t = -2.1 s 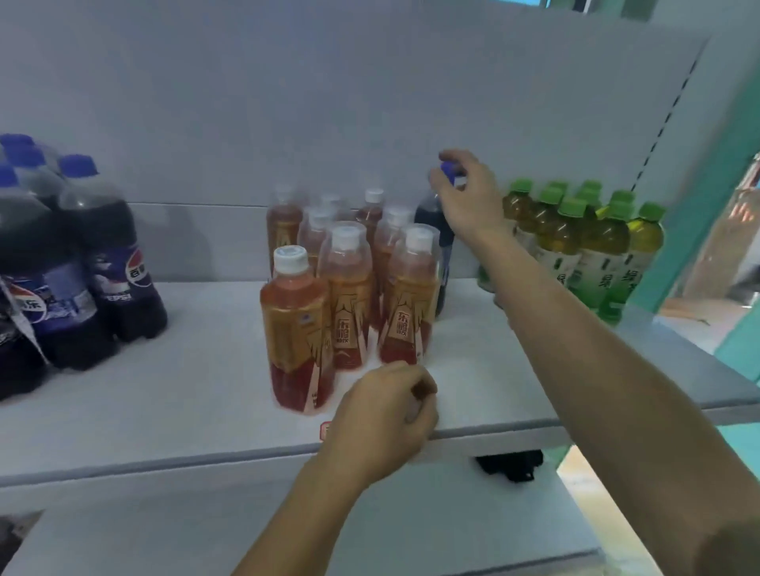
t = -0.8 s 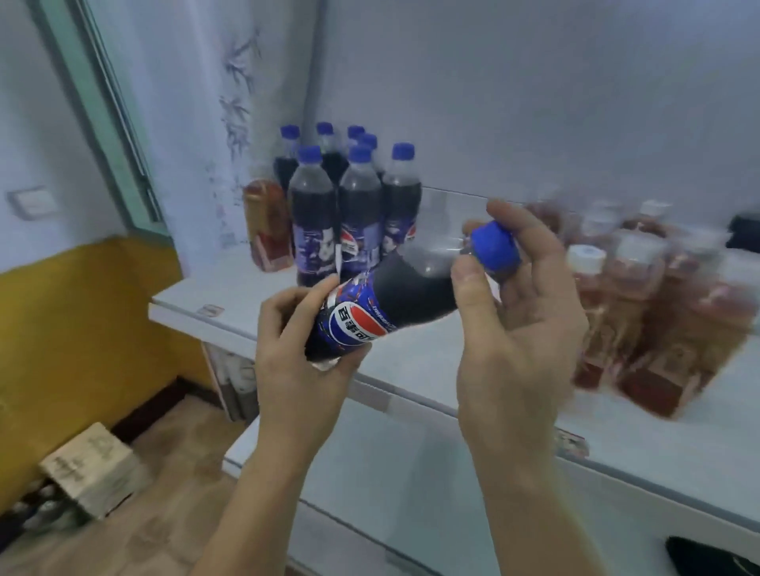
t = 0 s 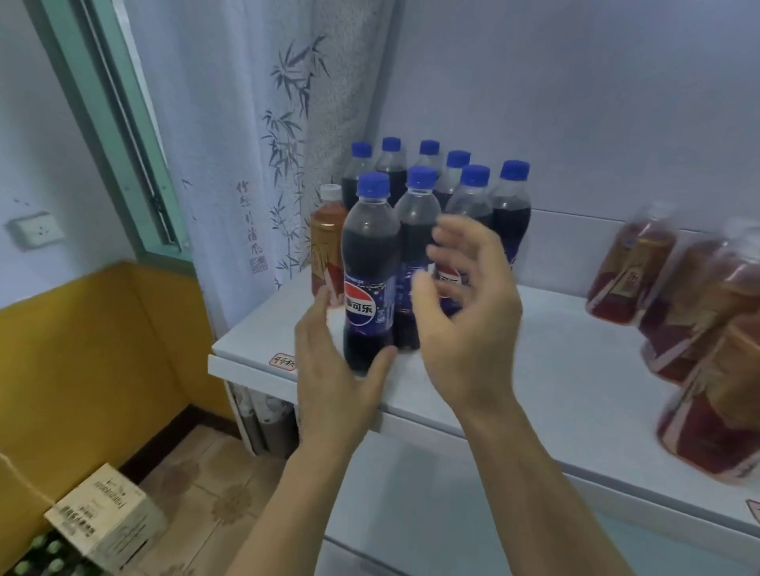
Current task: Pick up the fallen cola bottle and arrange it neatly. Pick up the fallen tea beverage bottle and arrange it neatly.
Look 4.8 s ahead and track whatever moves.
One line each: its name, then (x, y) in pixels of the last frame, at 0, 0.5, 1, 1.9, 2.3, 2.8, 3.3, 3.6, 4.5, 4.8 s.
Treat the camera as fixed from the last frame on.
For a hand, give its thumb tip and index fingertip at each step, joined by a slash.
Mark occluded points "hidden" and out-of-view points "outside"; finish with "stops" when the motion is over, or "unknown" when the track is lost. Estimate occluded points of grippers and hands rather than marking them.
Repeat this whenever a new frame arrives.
Pepsi bottle with blue cap: outside outside outside outside outside (490, 283) stops
left hand: (393, 343)/(330, 294) (739, 384)/(754, 369) outside outside (691, 464)/(634, 388) (495, 345)/(456, 299) (520, 376)/(513, 327) (682, 361)/(690, 322) (640, 271)/(656, 257) (596, 302)/(597, 278)
right hand: (420, 272)/(442, 221) outside outside unknown

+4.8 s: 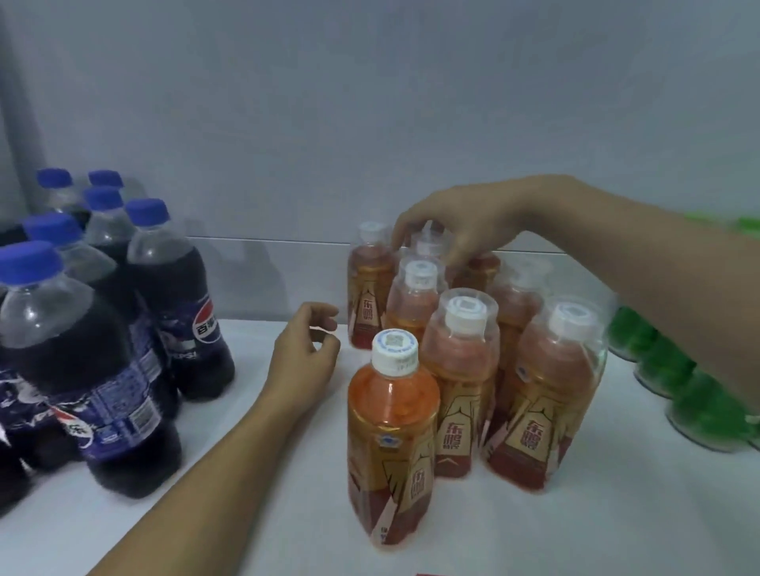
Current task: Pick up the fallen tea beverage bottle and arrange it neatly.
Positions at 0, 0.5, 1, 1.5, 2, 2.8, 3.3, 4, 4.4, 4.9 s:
amber tea bottle with clear cup lid: (460, 386) (460, 386) (460, 386) (460, 386) (460, 386) (460, 386) (460, 386) (460, 386) (437, 326) (424, 302)
amber tea bottle with clear cup lid: (414, 309) (414, 309) (414, 309) (414, 309) (414, 309) (414, 309) (381, 301) (371, 310) stops
amber tea bottle with clear cup lid: (427, 252) (431, 232) (415, 241) (421, 246) stops
amber tea bottle with white cap: (477, 273) (477, 273) (477, 273) (477, 273) (474, 254) (462, 266) stops
left hand: (339, 337)/(334, 311) (379, 317)/(351, 285) (376, 329)/(356, 287) (380, 329)/(356, 288) (381, 327)/(357, 288) (358, 308)/(342, 299) (379, 365)/(358, 314) (373, 366)/(359, 319) stops
right hand: (438, 276)/(399, 253) (421, 214)/(433, 190) (421, 246)/(405, 207) (434, 238)/(443, 200) (472, 221)/(472, 210) (412, 224)/(410, 217) (364, 262)/(359, 245) (411, 312)/(391, 284) (437, 325)/(416, 282) (423, 298)/(412, 248)

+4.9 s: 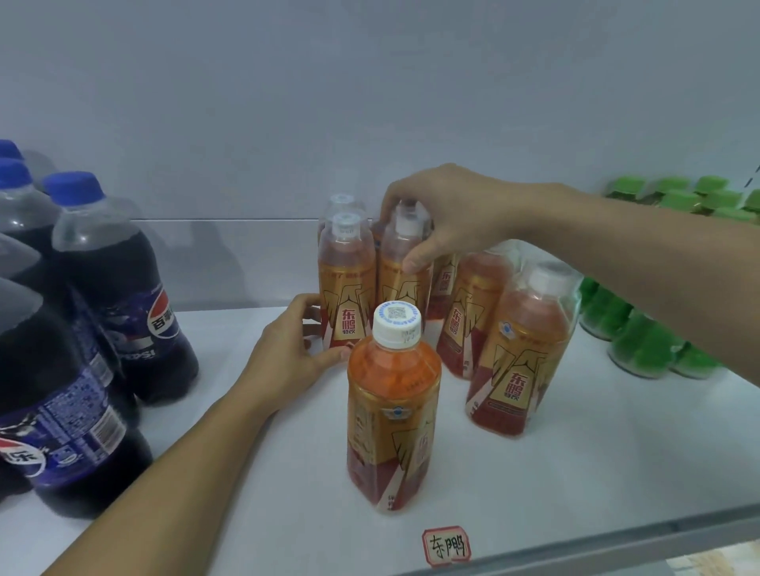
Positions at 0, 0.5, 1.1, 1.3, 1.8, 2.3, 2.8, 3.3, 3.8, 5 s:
amber tea bottle with white cap: (393, 410) (393, 410) (393, 410) (393, 410) (393, 410) (393, 410) (404, 337) (404, 326) (410, 321) (410, 321)
amber tea bottle with clear cup lid: (404, 273) (422, 281) stops
amber tea bottle with clear cup lid: (522, 350) (522, 350) (522, 350) (522, 350) (494, 322) (473, 337) stops
amber tea bottle with clear cup lid: (475, 309) (472, 298) (457, 285) (463, 289) stops
left hand: (352, 347)/(330, 299) (356, 347)/(332, 301) (358, 349)/(331, 297) (360, 365)/(331, 292) (335, 408)/(344, 386) (320, 402)/(326, 378) (316, 404)/(322, 382) (317, 407)/(323, 385) outside/(91, 550) outside
right hand: (401, 270)/(383, 220) (460, 264)/(461, 239) (450, 243)/(435, 197) (483, 211)/(478, 211) (497, 321)/(473, 258) (406, 286)/(380, 228) (395, 351)/(388, 277) (400, 321)/(381, 271) outside/(74, 500) outside

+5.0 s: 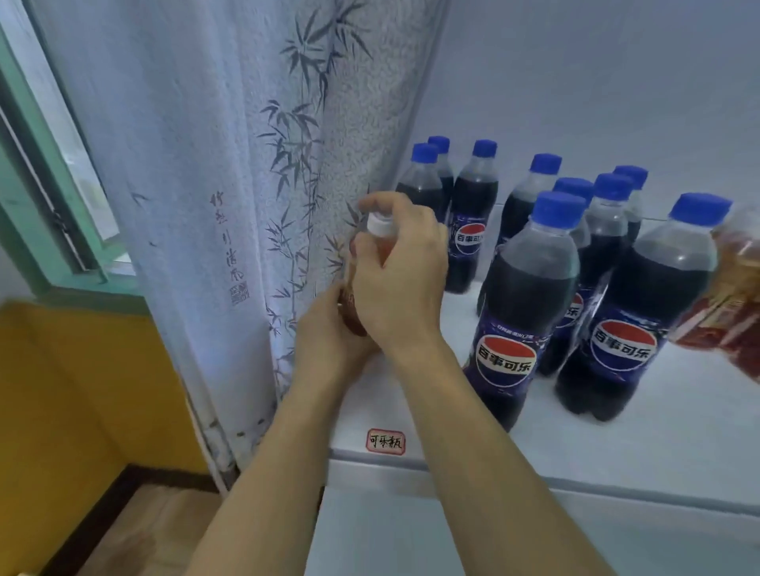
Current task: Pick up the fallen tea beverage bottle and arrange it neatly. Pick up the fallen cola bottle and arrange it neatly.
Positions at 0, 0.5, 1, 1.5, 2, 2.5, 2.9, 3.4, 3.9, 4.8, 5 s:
Pepsi bottle with blue cap: (525, 214) (525, 214) (525, 214) (525, 214) (525, 214) (525, 214) (525, 214) (525, 214) (525, 214) (506, 220) (507, 214)
amber tea bottle with white cap: (366, 273) (338, 347) outside outside outside outside outside hidden hidden hidden hidden
left hand: (390, 316)/(369, 293) (286, 341)/(246, 266) outside outside outside/(729, 323) outside/(712, 314) outside (456, 212)/(457, 235) (446, 264)/(408, 209) (425, 303)/(415, 253) (428, 304)/(416, 254)
right hand: (367, 236)/(363, 199) (453, 327)/(456, 314) outside outside outside outside outside (723, 98)/(703, 84) (555, 151)/(540, 142) (524, 173)/(521, 162) (530, 150)/(531, 133)

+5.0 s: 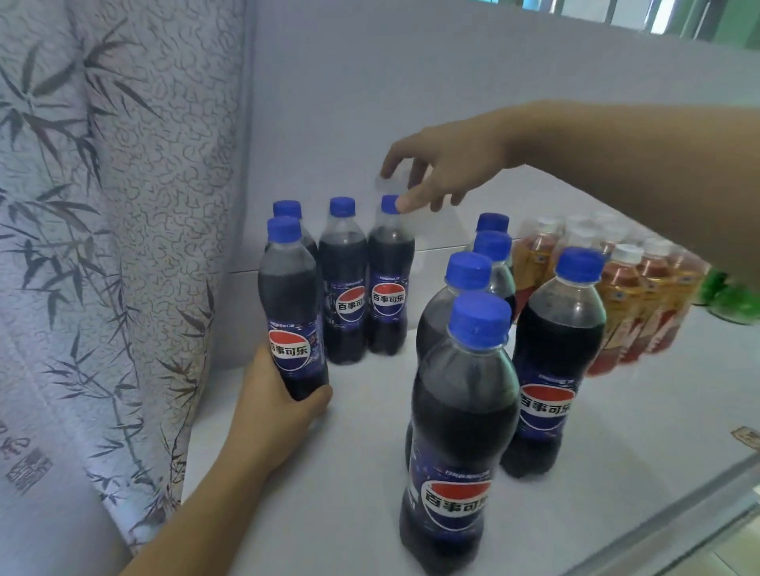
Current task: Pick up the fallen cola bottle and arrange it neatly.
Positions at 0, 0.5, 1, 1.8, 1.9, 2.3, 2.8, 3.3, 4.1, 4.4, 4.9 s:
Pepsi bottle with blue cap: (490, 229) (442, 254) (352, 305) stops
Pepsi bottle with blue cap: (498, 276) (498, 276) (498, 276) (498, 276) (498, 276) (501, 308) (423, 259) (408, 300) stops
Pepsi bottle with blue cap: (443, 321) (443, 321) (443, 321) (443, 321) (443, 321) (443, 321) (443, 321) (443, 321) (377, 341) (351, 366) (327, 349)
left hand: (329, 395)/(298, 341) (331, 380)/(289, 330) (327, 380)/(287, 347) (330, 377)/(284, 341) (329, 376)/(284, 341) (314, 361)/(302, 331) (325, 376)/(292, 327) (323, 373)/(290, 327) (367, 420)/(355, 389) (356, 480)/(350, 418) (339, 463)/(314, 398)
right hand: (394, 205)/(387, 183) (436, 207)/(430, 202) (332, 242)/(347, 235) (349, 238)/(337, 215) (359, 218)/(360, 204) (494, 278)/(474, 265) (427, 238)/(408, 230) (421, 211)/(392, 187) (386, 275)/(372, 270) (370, 293)/(348, 297) (312, 285)/(295, 276)

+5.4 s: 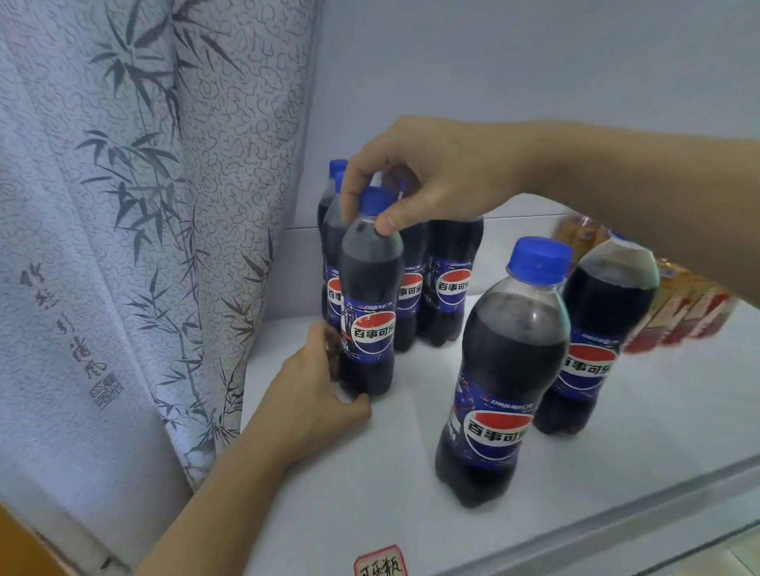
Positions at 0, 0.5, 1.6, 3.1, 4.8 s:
Pepsi bottle with blue cap: (503, 378) (498, 375) (424, 289) stops
Pepsi bottle with blue cap: (600, 333) (600, 333) (600, 333) (478, 282) (463, 282)
Pepsi bottle with blue cap: (369, 297) (366, 296) (366, 296) (366, 296) (348, 297)
left hand: (368, 397)/(346, 350) (384, 394)/(346, 341) (391, 397)/(346, 337) (392, 395)/(348, 336) (308, 262)/(338, 275)
right hand: (379, 225)/(354, 217) (547, 328)/(515, 293) (596, 210)/(554, 208) (481, 324)/(495, 253) (472, 236)/(450, 252)

